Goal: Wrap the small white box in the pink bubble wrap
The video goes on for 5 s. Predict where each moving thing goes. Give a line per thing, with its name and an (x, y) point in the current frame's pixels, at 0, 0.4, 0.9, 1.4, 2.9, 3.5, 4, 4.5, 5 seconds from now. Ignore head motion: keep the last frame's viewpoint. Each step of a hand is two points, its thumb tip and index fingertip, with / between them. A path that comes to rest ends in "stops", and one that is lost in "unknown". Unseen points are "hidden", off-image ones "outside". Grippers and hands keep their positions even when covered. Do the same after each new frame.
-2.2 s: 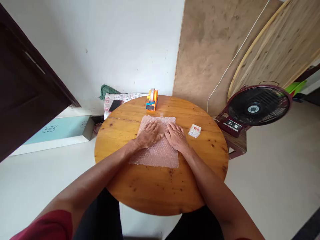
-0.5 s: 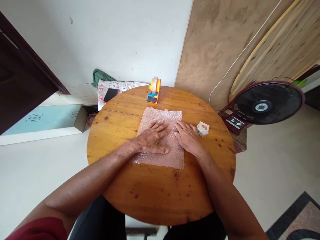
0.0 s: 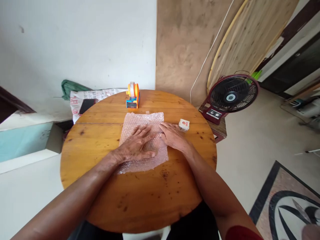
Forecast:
small white box: (184, 125) (184, 125) (182, 126) (130, 144) (146, 139) (146, 139) (146, 139) hidden hidden
pink bubble wrap sheet: (143, 141) (143, 141) (145, 142) (143, 141) (144, 140) (141, 142) (141, 141) (141, 132) (146, 132)
left hand: (155, 155)/(158, 133) (159, 166)/(165, 143) (158, 167)/(164, 144) (158, 164)/(164, 144) (136, 135)/(141, 135) (139, 136)/(146, 131) (144, 143)/(150, 136) (139, 143)/(140, 134) (146, 136)/(146, 136)
right hand: (162, 133)/(158, 126) (164, 130)/(162, 130) (181, 128)/(182, 123) (131, 143)/(128, 137) (151, 144)/(146, 137) (152, 164)/(154, 159) (154, 163)/(151, 164) (155, 138)/(154, 143) (153, 135)/(154, 133)

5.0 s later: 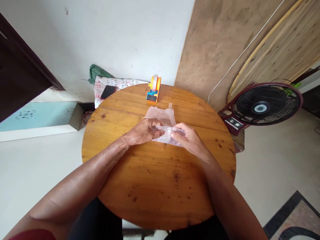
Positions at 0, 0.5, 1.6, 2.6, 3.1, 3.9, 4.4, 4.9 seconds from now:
pink bubble wrap sheet: (163, 128) (166, 130) (165, 130) (163, 129) (163, 130) (171, 129) (173, 132) (173, 132)
left hand: (166, 133)/(164, 133) (167, 134)/(163, 133) (166, 134)/(162, 131) (158, 134)/(155, 128) (163, 139)/(149, 133) (167, 134)/(163, 135) (167, 137)/(166, 136) (167, 139)/(168, 138)
right hand: (172, 133)/(172, 130) (175, 133)/(171, 133) (178, 135)/(173, 131) (167, 137)/(166, 137) (168, 137)/(166, 137) (169, 136)/(165, 136) (177, 130)/(171, 127) (176, 131)/(176, 132)

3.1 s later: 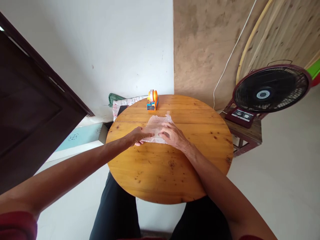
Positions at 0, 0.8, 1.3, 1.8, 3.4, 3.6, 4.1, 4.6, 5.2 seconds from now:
pink bubble wrap sheet: (158, 129) (163, 128) (166, 131) (165, 130) (162, 128) (161, 128) (157, 128) (162, 130) (164, 140)
left hand: (157, 136)/(149, 134) (160, 132)/(157, 133) (160, 135)/(160, 134) (160, 136)/(161, 135) (160, 137)/(164, 137) (159, 138)/(163, 137) (158, 133)/(157, 136) (161, 135)/(158, 137) (160, 147)/(159, 146)
right hand: (161, 134)/(160, 135) (162, 134)/(160, 134) (169, 129)/(165, 127) (167, 129)/(168, 130) (164, 129)/(170, 121) (165, 131)/(171, 120) unknown

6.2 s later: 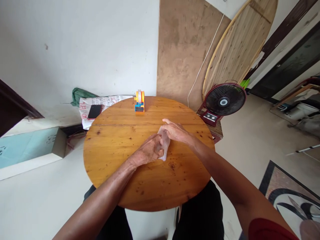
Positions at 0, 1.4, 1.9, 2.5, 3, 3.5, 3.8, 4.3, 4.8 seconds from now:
right hand: (168, 131)/(163, 132) (168, 130)/(169, 128) (172, 133)/(170, 134) (171, 125)/(169, 131) (170, 127)/(163, 125) (175, 130)/(169, 130) (174, 129)/(169, 131) (171, 122)/(171, 127) (171, 127)/(169, 126)

